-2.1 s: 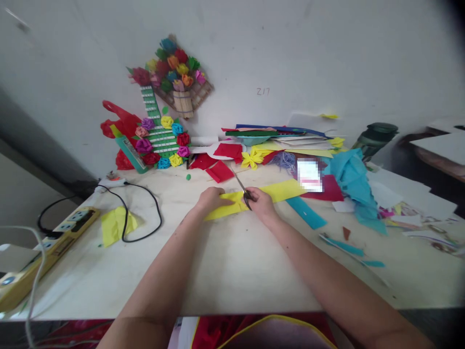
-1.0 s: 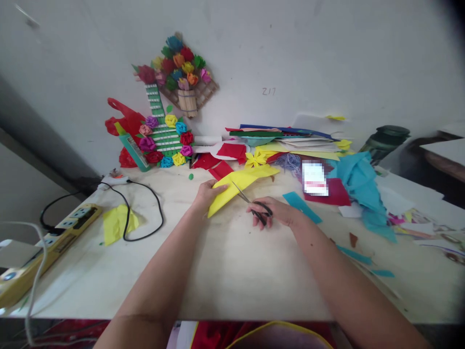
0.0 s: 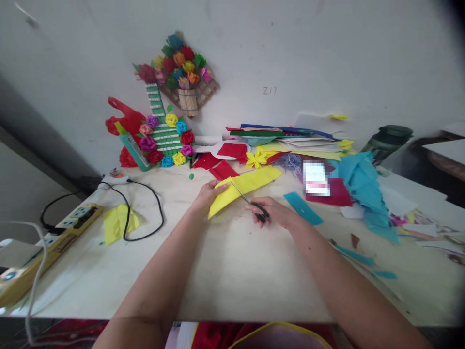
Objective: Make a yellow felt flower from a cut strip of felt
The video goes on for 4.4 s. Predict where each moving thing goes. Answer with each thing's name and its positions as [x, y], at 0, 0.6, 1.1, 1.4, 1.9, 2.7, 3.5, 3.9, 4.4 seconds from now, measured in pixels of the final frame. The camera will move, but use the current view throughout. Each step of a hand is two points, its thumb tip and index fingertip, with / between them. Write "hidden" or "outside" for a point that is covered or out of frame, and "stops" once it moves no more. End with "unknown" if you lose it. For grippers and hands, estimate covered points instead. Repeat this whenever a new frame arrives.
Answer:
right hand: [250, 206]/[252, 214] [254, 201]/[248, 208] [253, 201]/[246, 208] [253, 201]/[245, 208] [251, 201]/[245, 208] [251, 201]/[245, 208] [249, 205]/[251, 211] [249, 201]/[244, 207] [247, 200]/[246, 207]

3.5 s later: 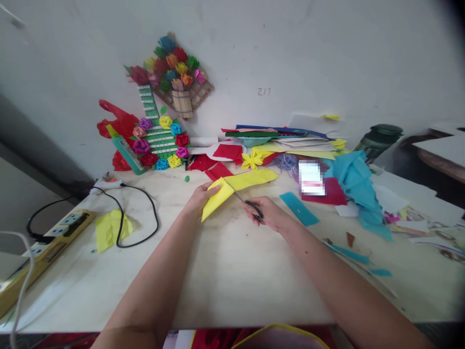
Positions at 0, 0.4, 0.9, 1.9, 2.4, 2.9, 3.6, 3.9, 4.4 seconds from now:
black-handled scissors: [245, 203] [243, 203] [243, 202] [243, 201] [241, 201] [242, 199] [247, 194] [247, 194] [232, 198]
long yellow felt strip: [243, 181] [247, 184] [248, 184] [249, 186] [249, 185] [249, 185] [259, 182] stops
short yellow felt rectangle: hidden hidden hidden hidden hidden hidden [211, 197] [220, 197] [221, 195]
left hand: [221, 188]/[223, 185] [225, 191]/[228, 189] [225, 190]/[227, 189] [227, 192]/[230, 191] [227, 192]/[230, 191] [229, 193]/[232, 191] [213, 186]/[217, 187] stops
right hand: [244, 207]/[246, 213] [244, 203]/[240, 209] [242, 202]/[241, 209] [242, 201]/[240, 209] [241, 202]/[240, 211] [241, 200]/[240, 208] [248, 199]/[246, 202] [248, 202]/[250, 200] [231, 205]/[230, 202]

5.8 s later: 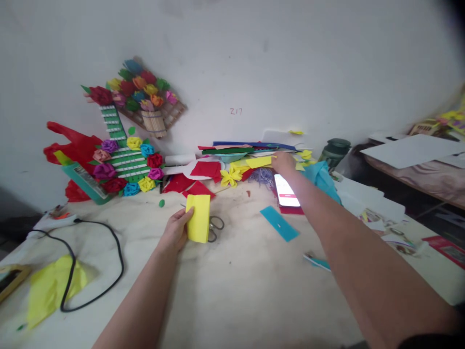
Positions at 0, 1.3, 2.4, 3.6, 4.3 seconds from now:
short yellow felt rectangle: [198, 217] [215, 222] [242, 211] stops
yellow felt flower: [231, 175] [231, 175] [228, 175] [213, 228] [214, 235]
left hand: [196, 212]/[197, 210] [209, 217]/[210, 210] [207, 216]/[208, 210] [211, 225]/[205, 214] [207, 218]/[206, 220]

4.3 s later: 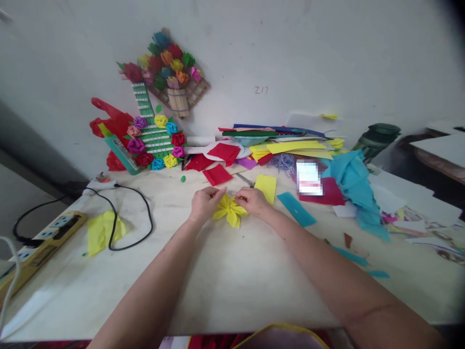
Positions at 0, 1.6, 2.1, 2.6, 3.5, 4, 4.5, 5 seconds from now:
red felt square: [217, 174] [214, 157] [223, 153] stops
thin wooden stick: [235, 174] [235, 174] [235, 174] [218, 177] [240, 186] [233, 196] [232, 199] [229, 197]
left hand: [225, 193]/[223, 195] [230, 201]/[228, 204] [229, 202]/[228, 204] [230, 201]/[228, 202] [236, 205]/[235, 204] [236, 206]/[235, 205] [235, 208]/[236, 206] [230, 208]/[232, 203]
right hand: [237, 199]/[234, 200] [221, 157]/[217, 153] [235, 152]/[237, 150] [226, 179]/[221, 177] [246, 188]/[242, 193] [242, 200]/[239, 201] [241, 203]/[233, 200] [242, 201]/[229, 196]

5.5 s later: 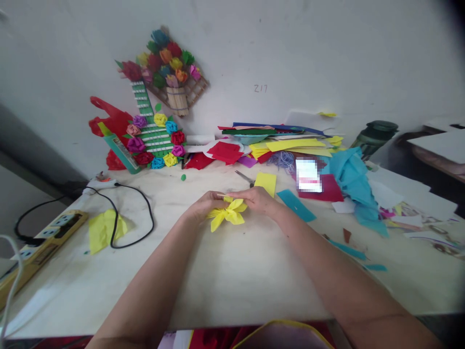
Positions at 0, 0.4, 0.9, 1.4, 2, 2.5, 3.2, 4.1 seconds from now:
left hand: [230, 206]/[234, 203] [229, 199]/[234, 202] [229, 199]/[233, 202] [229, 200]/[233, 204] [231, 201]/[232, 205] [229, 201]/[229, 205] [228, 196]/[231, 201] [229, 197]/[232, 203]
right hand: [246, 200]/[229, 194] [245, 200]/[229, 194] [246, 199]/[228, 194] [245, 199]/[227, 196] [238, 199]/[228, 197] stops

